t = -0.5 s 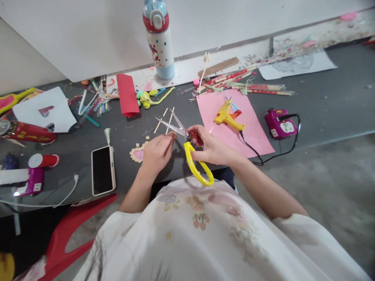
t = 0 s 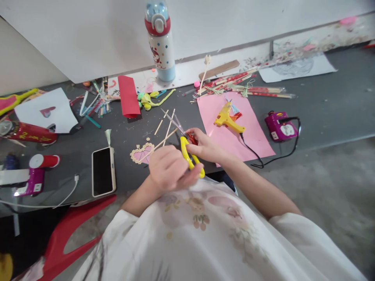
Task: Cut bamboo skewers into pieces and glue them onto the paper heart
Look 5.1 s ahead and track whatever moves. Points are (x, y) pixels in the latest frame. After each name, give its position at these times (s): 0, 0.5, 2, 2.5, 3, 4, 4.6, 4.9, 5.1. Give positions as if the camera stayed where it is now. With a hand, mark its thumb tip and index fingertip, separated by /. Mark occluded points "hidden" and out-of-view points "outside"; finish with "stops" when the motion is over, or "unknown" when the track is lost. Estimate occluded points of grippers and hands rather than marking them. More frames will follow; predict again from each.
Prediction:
scissors with yellow and red handles: (185, 136) (184, 135) hidden (193, 127) (192, 121) (185, 130) (197, 125) (196, 129) (187, 135)
bamboo skewer: (160, 144) (159, 148) (177, 129) (176, 127) (171, 139) (171, 130) (141, 121) (157, 126) (166, 129)
left hand: (197, 160)/(182, 171) (202, 159)/(194, 171) (179, 130)/(178, 134) (178, 126)/(179, 134) (178, 138)/(174, 147) (175, 133)/(173, 136) (150, 126)/(148, 131) (156, 128)/(162, 135) (166, 130)/(171, 136)

